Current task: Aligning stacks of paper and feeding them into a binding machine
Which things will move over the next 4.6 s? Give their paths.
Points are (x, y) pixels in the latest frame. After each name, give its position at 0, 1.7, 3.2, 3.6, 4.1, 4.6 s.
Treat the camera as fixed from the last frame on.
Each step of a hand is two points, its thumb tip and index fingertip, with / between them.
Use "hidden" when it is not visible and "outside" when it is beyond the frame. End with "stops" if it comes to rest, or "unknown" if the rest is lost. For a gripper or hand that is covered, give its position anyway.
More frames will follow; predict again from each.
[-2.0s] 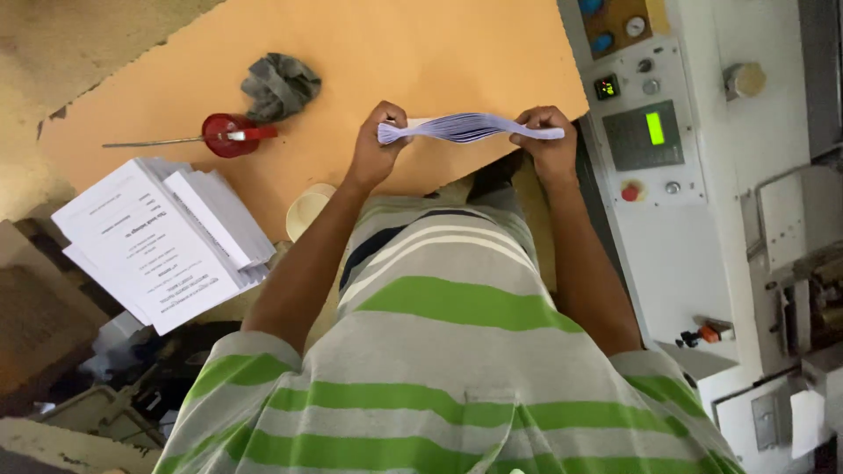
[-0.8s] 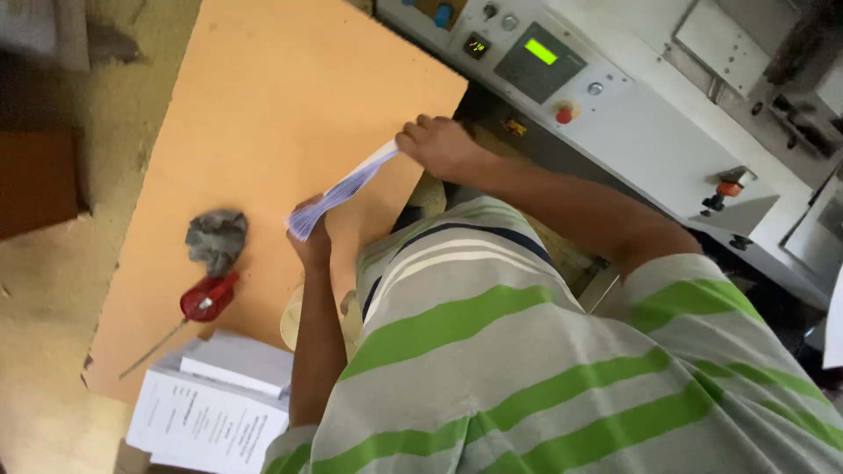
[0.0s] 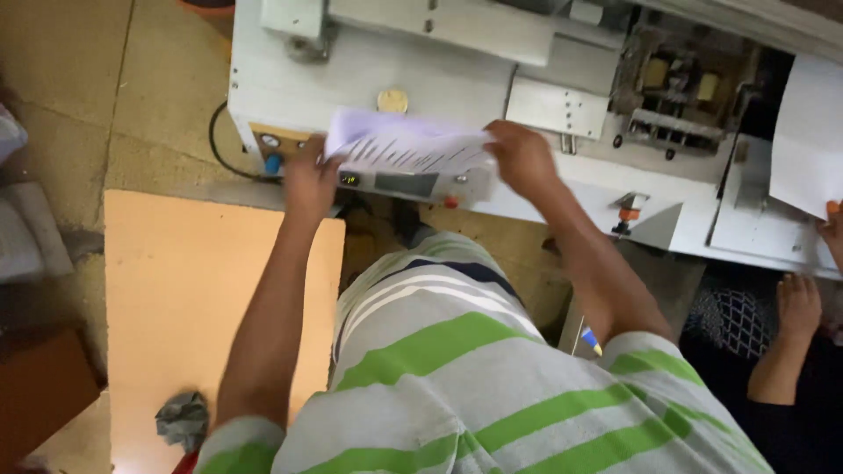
stack of printed white sheets: (408, 142) outside hidden hidden hidden hidden
stack of printed white sheets: outside outside outside outside outside (189, 369)
left hand: (344, 154)/(330, 142) outside outside outside outside (264, 347)/(240, 338)
right hand: (487, 146)/(486, 134) outside (395, 127)/(385, 116) (288, 234)/(278, 229) (305, 287)/(307, 277) (256, 319)/(258, 315)

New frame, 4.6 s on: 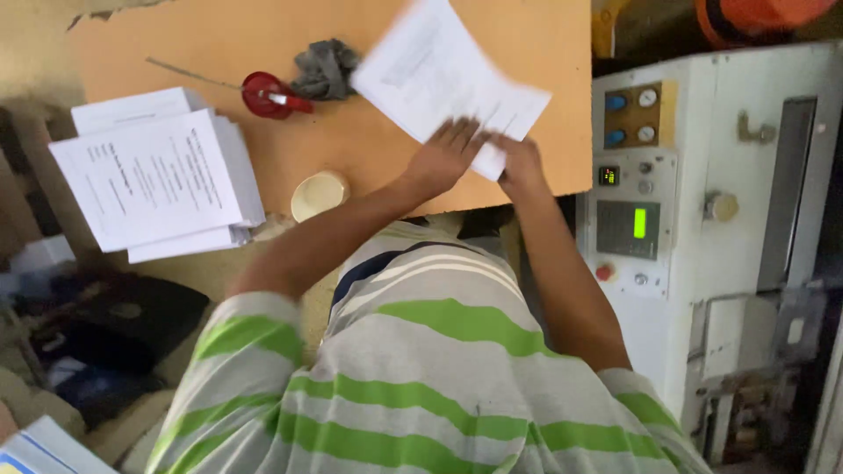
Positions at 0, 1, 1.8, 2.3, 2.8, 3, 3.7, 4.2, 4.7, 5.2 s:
stack of printed white sheets: (445, 86) (497, 150) (521, 128) (498, 129) (524, 161) (515, 156) (518, 153) (508, 163) (509, 157) (486, 153)
left hand: (467, 154)/(485, 130) (444, 165)/(437, 155) (438, 120)/(441, 115) (445, 132)/(445, 107) (446, 155)/(454, 106) (452, 135)/(449, 84) (453, 156)/(453, 122) (449, 149)/(444, 130) (445, 148)/(445, 135) (451, 143)/(454, 136)
right hand: (487, 136)/(483, 135) (513, 197)/(519, 195) (569, 179)/(575, 166) (519, 167)/(533, 159) (540, 197)/(565, 177) (548, 180)/(580, 164) (539, 188)/(561, 173) (533, 189)/(554, 186) (552, 181)/(565, 179) (555, 192)/(554, 186)

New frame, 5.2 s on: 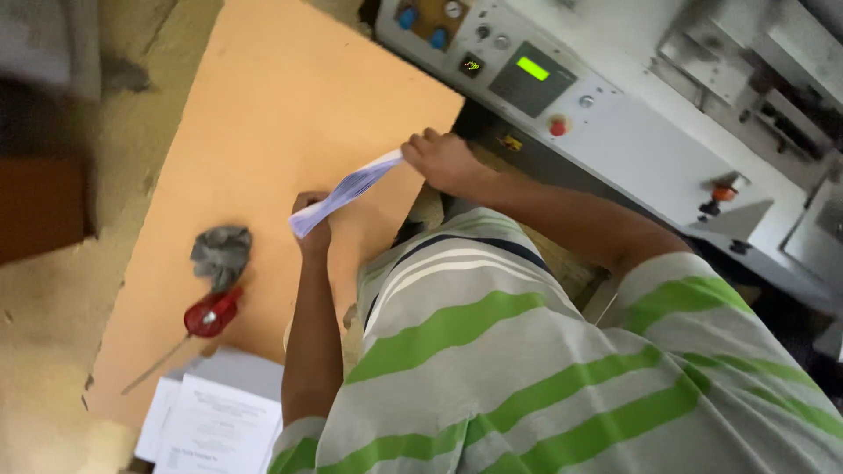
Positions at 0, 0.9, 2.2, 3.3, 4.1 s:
stack of printed white sheets: (349, 188) outside outside hidden hidden
stack of printed white sheets: (221, 428) hidden hidden (220, 434) (184, 419)
left hand: (331, 200)/(325, 195) outside outside (199, 382)/(172, 373) (194, 434)/(162, 437)
right hand: (421, 153)/(413, 153) outside/(836, 1) outside outside (361, 224)/(351, 220)

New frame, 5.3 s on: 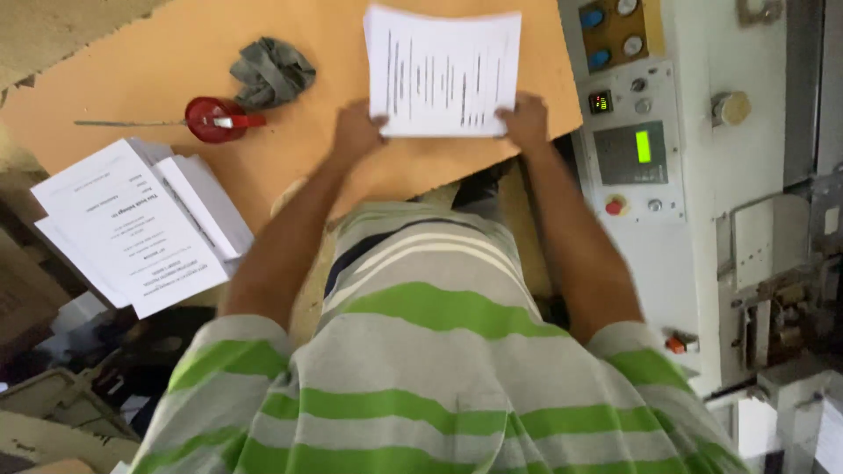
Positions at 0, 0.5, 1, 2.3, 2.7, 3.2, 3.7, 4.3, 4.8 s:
stack of printed white sheets: (443, 72) (437, 103) (439, 127) (453, 66) (451, 118) (458, 129) (463, 119) (450, 119) (445, 113)
left hand: (386, 118)/(378, 112) (394, 124)/(389, 123) (374, 127)/(355, 80) (400, 90)/(400, 62) (391, 135)/(387, 111) (405, 135)/(391, 121) (406, 131)/(395, 121) (396, 118)/(400, 115) (401, 120)/(397, 107)
right hand: (494, 112)/(500, 104) (481, 117)/(489, 106) (501, 131)/(519, 99) (490, 100)/(498, 79) (505, 131)/(518, 115) (495, 143)/(518, 131) (495, 133)/(516, 128) (542, 141)/(531, 132) (537, 125)/(530, 121)

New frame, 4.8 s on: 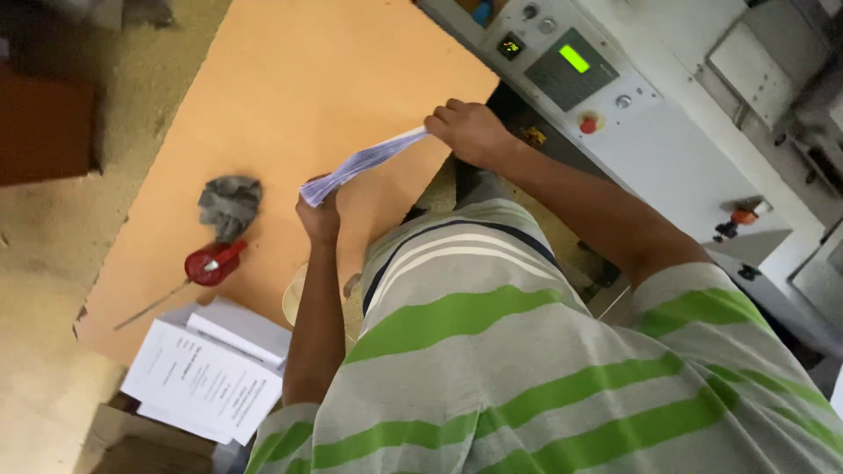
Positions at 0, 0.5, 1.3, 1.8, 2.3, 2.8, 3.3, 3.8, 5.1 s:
stack of printed white sheets: (364, 161) (516, 72) outside outside outside outside outside hidden hidden
stack of printed white sheets: (204, 382) (204, 382) (204, 382) (204, 382) (204, 382) (204, 382) (204, 382) (204, 382) (301, 146)
left hand: (340, 185)/(329, 178) (450, 85)/(442, 71) outside unknown
right hand: (440, 125)/(430, 126) (595, 79)/(599, 65) outside outside outside outside outside unknown

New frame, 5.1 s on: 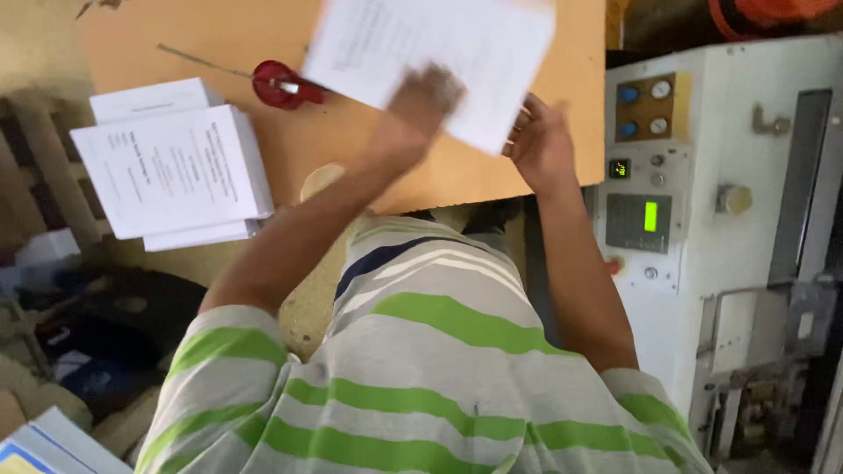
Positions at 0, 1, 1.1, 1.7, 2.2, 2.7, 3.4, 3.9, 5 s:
stack of printed white sheets: (428, 59) (513, 136) (521, 128) (510, 127) (516, 143) (538, 98) (516, 105) (515, 147) (503, 140)
left hand: (435, 105)/(441, 80) (471, 163)/(463, 152) (471, 146)/(464, 148) (465, 121)/(461, 114) (451, 125)/(450, 76) (465, 123)/(465, 112) (465, 119)/(466, 101) (459, 143)/(460, 118) (462, 128)/(464, 119)
right hand: (544, 115)/(508, 102) (522, 180)/(539, 174) (546, 173)/(553, 164) (549, 152)/(554, 143) (562, 160)/(592, 137) (558, 157)/(567, 143) (540, 143)/(546, 132) (552, 169)/(572, 155) (569, 167)/(573, 163)

